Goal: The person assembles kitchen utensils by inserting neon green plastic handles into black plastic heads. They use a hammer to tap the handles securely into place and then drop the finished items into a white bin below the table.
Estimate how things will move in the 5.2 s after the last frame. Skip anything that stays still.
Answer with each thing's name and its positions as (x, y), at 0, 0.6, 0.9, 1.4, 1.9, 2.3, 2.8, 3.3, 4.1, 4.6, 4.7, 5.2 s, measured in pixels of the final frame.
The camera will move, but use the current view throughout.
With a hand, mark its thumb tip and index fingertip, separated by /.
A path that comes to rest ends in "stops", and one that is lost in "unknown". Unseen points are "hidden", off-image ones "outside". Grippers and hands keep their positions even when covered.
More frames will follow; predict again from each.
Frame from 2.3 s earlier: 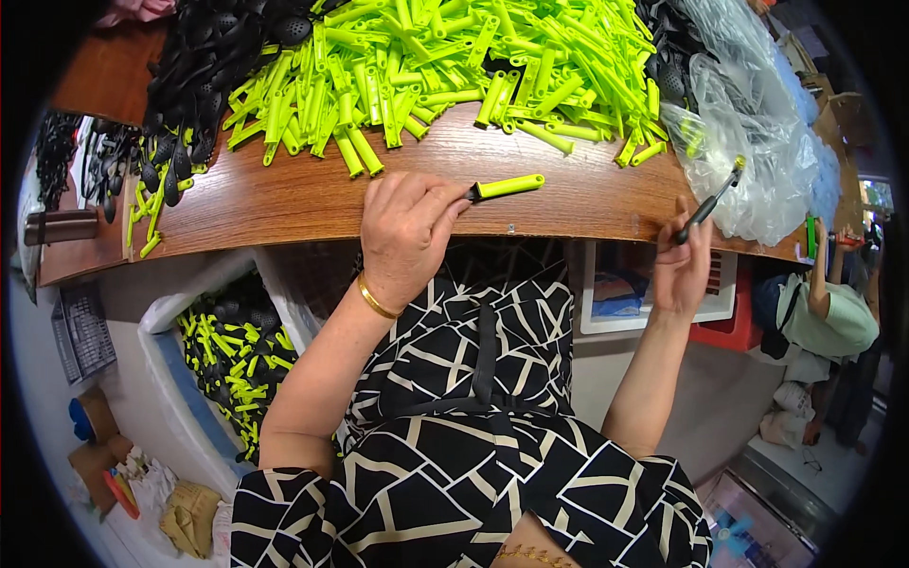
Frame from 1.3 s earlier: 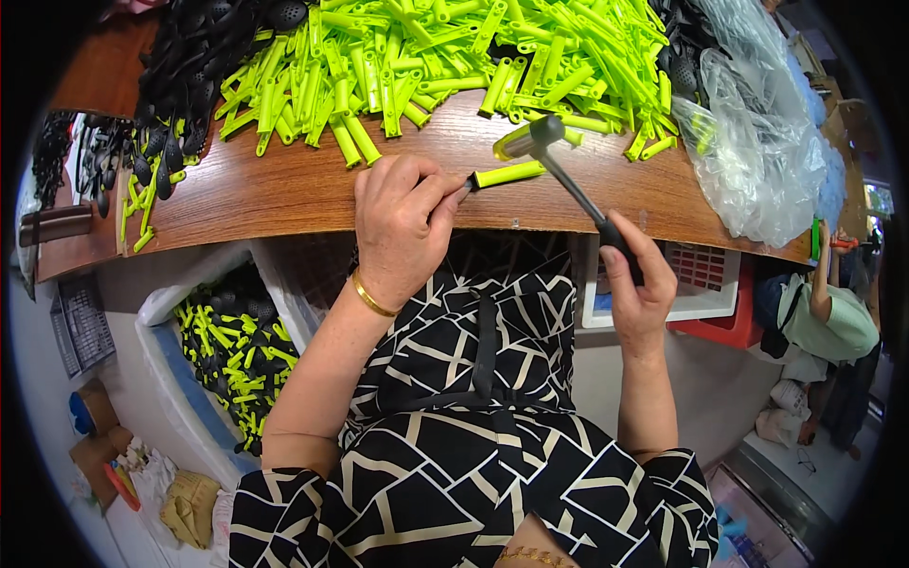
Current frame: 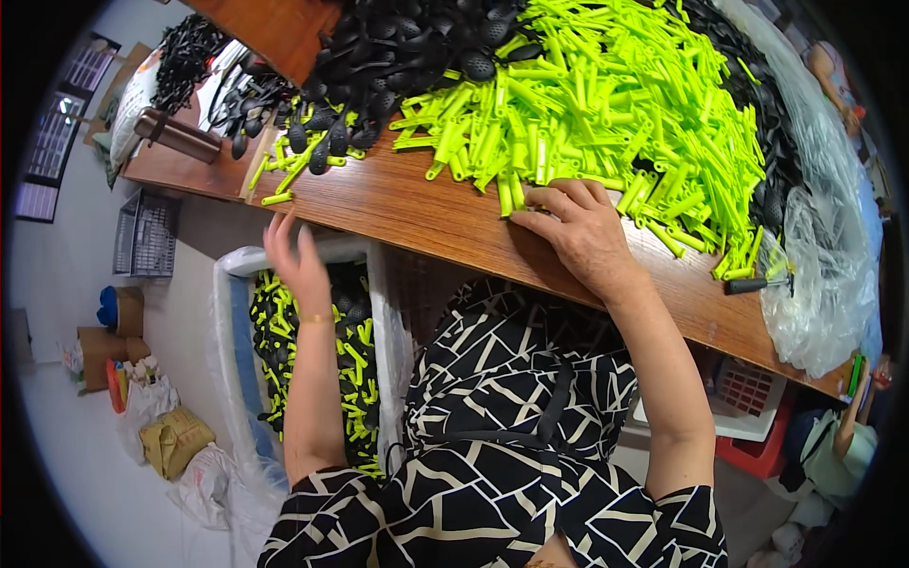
black slotted spoon head: hidden hidden (498, 155) (593, 283) (582, 299) (590, 306) (529, 336) (541, 332) (551, 363) (541, 345) stops
neon green handle half: hidden (591, 217) (643, 254) (634, 271) (624, 298) (629, 296) (572, 279) (566, 276) (588, 290) (579, 287) (578, 282) (572, 268)
left hand: (307, 229)/(294, 212) (384, 101)/(379, 99) (505, 143)/(509, 136) (605, 292)/(614, 269) (595, 302)/(605, 282) (588, 312)/(601, 294) (540, 322)/(550, 326) (547, 317)/(555, 314) (575, 328)/(581, 312) (560, 316)/(564, 302) (561, 311)/(564, 299) (564, 304)/(566, 295)
right hand: (543, 230)/(528, 216) (604, 240)/(609, 233) (642, 262)/(647, 259) (643, 285)/(644, 268) (636, 307)/(635, 292) (625, 304)/(625, 284) (575, 315)/(566, 303) (552, 300)/(579, 237) (694, 244)/(694, 237) (661, 228)/(662, 213) (673, 228)/(674, 217) (668, 202)/(673, 191)

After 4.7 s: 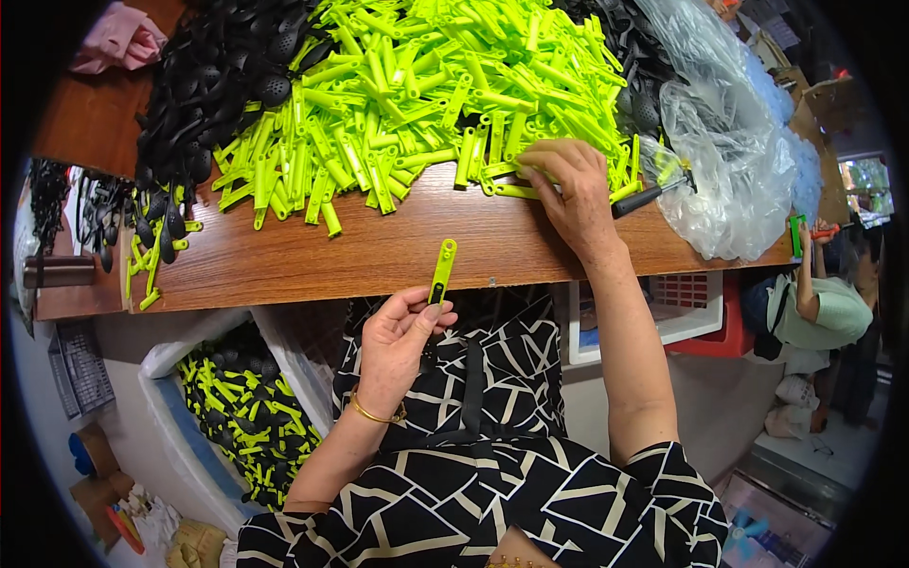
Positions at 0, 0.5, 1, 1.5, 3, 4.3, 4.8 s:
neon green handle half: (443, 268) (430, 258) (423, 257) (424, 249) (428, 243) (438, 237) (444, 263)
neon green handle half: hidden hidden hidden hidden hidden (446, 233) (446, 260)
left hand: (435, 306)/(436, 290) (434, 298)/(435, 287) (426, 297)/(430, 285) (432, 292)/(437, 272) (430, 286)/(434, 272) (444, 285)/(447, 259) (443, 296)/(445, 284)
right hand: (531, 174)/(529, 162) (516, 149)/(518, 136) (542, 173)/(536, 149) (511, 160)/(508, 147) (564, 161)/(550, 150) (446, 246)/(438, 195) (445, 274)/(445, 230)

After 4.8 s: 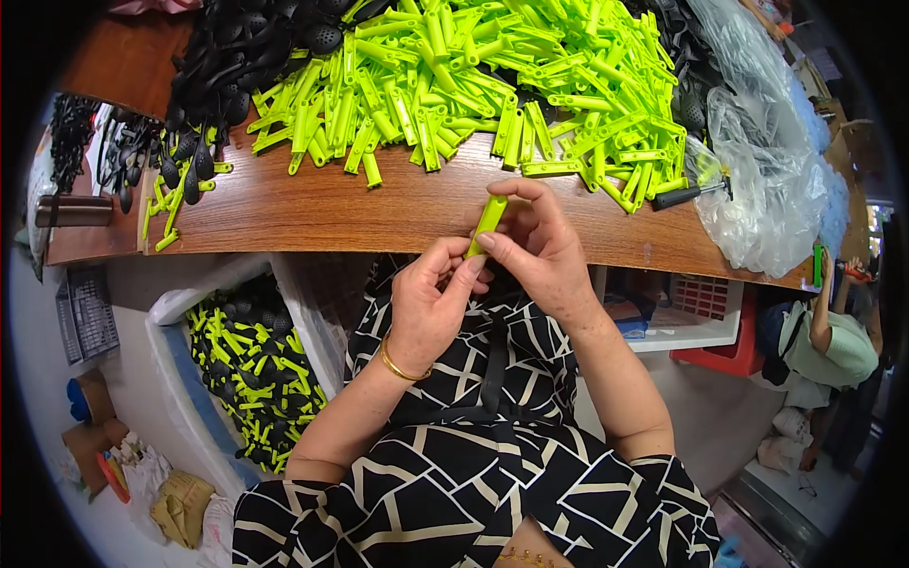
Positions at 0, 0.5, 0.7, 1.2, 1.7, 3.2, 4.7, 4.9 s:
black slotted spoon head: (466, 295) (334, 353) hidden hidden hidden hidden hidden hidden
neon green handle half: (484, 227) (313, 294) hidden hidden hidden hidden hidden hidden
neon green handle half: (487, 224) (312, 289) hidden hidden hidden hidden hidden hidden
black slotted spoon head: hidden hidden hidden hidden hidden (433, 171) (475, 285) (480, 266)
neon green handle half: hidden hidden hidden (483, 178) (486, 169) (505, 227) (509, 242) (497, 241)
left hand: (479, 261)/(481, 250) (321, 316)/(322, 300) (257, 363)/(251, 360) (222, 206)/(204, 183) (299, 13)/outside (443, 185)/(437, 143) (462, 286)/(478, 265) (485, 271)/(498, 251)
right hand: (485, 237)/(491, 193) (471, 241)/(464, 193) (512, 144)/(502, 125) (507, 184)/(488, 160) (505, 177)/(491, 156) (517, 227)/(509, 214) (523, 243)/(520, 232) (515, 247)/(512, 228)

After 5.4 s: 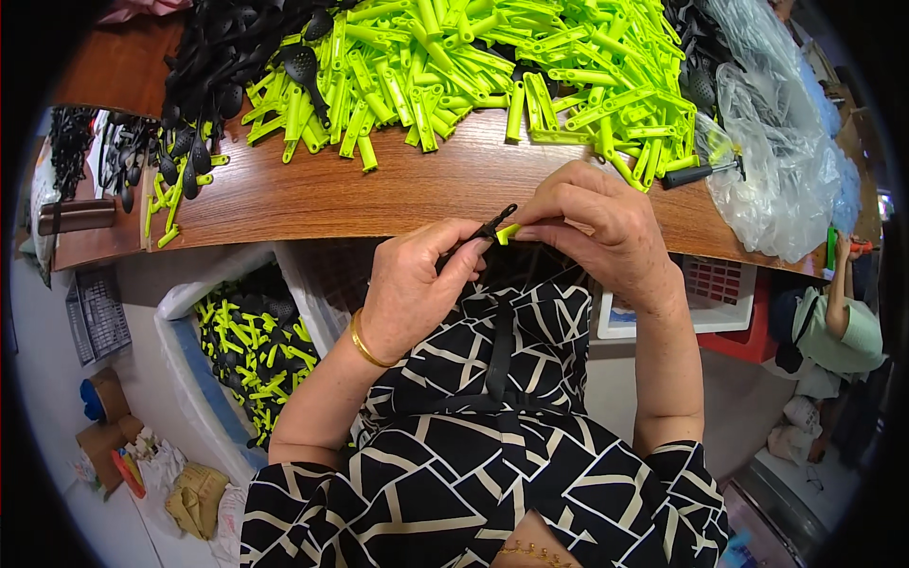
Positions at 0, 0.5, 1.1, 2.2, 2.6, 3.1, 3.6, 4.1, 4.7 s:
black slotted spoon head: (467, 243) (476, 263) (465, 286) (428, 290) (434, 293) (459, 292) (462, 295) (456, 298) (445, 294)
neon green handle half: (510, 231) (494, 247) (475, 204) (422, 197) (426, 193) (453, 193) (471, 202) (469, 213) (465, 232)
neon green handle half: hidden hidden hidden hidden hidden (537, 124) (482, 201) (476, 209) (468, 229)
left hand: (476, 244)/(482, 233) (477, 267)/(485, 257) (470, 258)/(482, 252) (427, 244)/(430, 225) (432, 239)/(435, 222) (460, 241)/(465, 218) (474, 245)/(479, 223) (470, 240)/(479, 230) (458, 256)/(459, 263)
right hand: (528, 239)/(533, 220) (520, 246)/(505, 230) (470, 238)/(488, 203) (485, 125)/(473, 107) (525, 147)/(511, 129) (539, 139)/(546, 136) (488, 206)/(470, 166) (481, 221)/(468, 161) (468, 243)/(459, 192)

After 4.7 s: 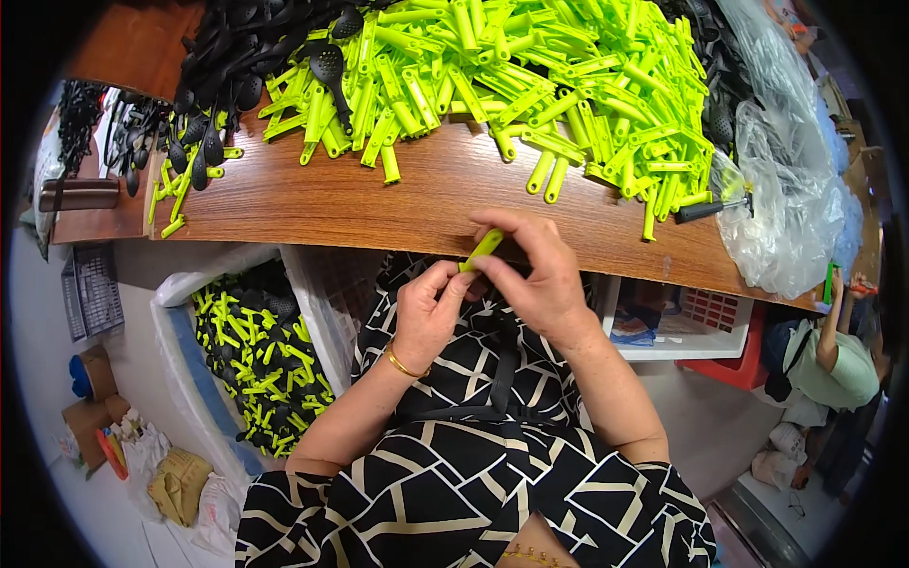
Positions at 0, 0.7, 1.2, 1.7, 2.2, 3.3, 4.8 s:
black slotted spoon head: (454, 310) (456, 330) (455, 323) hidden hidden hidden hidden
neon green handle half: (481, 251) (499, 249) (468, 248) (454, 241) hidden hidden hidden
neon green handle half: (484, 248) (502, 246) (468, 245) (456, 238) hidden hidden hidden
black slotted spoon head: (332, 77) (332, 77) (332, 77) (332, 77) (332, 77) (487, 217) (473, 211)
left hand: (470, 273)/(471, 280) (467, 270)/(497, 298) (468, 284)/(477, 283) (452, 271)/(463, 269) (245, 325)/(219, 322) (483, 238)/(509, 204) (488, 227)/(488, 217)
right hand: (485, 263)/(482, 213) (489, 275)/(478, 264) (465, 265)/(479, 226) (457, 249)/(474, 218) (486, 122)/(492, 107) (579, 180)/(553, 151) (595, 151)/(589, 140)

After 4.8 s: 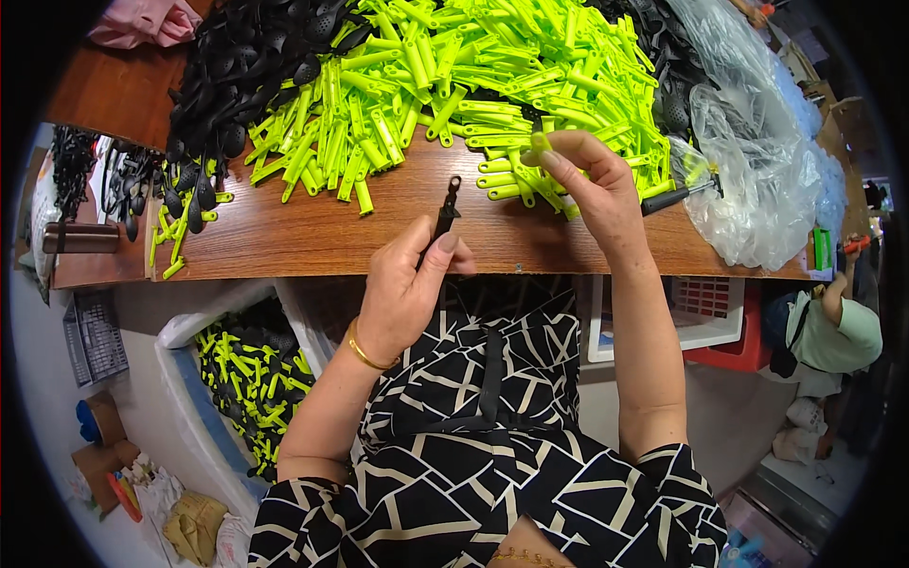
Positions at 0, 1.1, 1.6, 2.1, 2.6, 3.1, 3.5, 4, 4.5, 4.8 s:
black slotted spoon head: (439, 230) (468, 253) (451, 350) (438, 326) (450, 337) (453, 322) (453, 320) (455, 314) (457, 310) (470, 308)
neon green handle half: (543, 148) (507, 195) (478, 289) (423, 245) (470, 248) (459, 238) (459, 232) (450, 224) (455, 220) (467, 213)
neon green handle half: hidden hidden hidden hidden (523, 216) (560, 191) stops
neon green handle half: hidden hidden hidden hidden hidden hidden hidden hidden (569, 103) (542, 147)
left hand: (453, 243)/(454, 234) (483, 257)/(490, 223) (460, 331)/(473, 322) (436, 282)/(449, 280) (466, 290)/(467, 274) (461, 276)/(464, 269) (463, 274)/(467, 260) (460, 265)/(463, 253) (462, 262)/(466, 247) (473, 259)/(478, 241)
right hand: (545, 159)/(539, 150) (490, 218)/(503, 176) (477, 306)/(465, 243) (543, 172)/(539, 153) (525, 207)/(521, 175) (587, 149)/(592, 138) (574, 129)/(581, 118) (555, 162)/(563, 148) (567, 112)/(572, 109) (544, 146)/(549, 110)

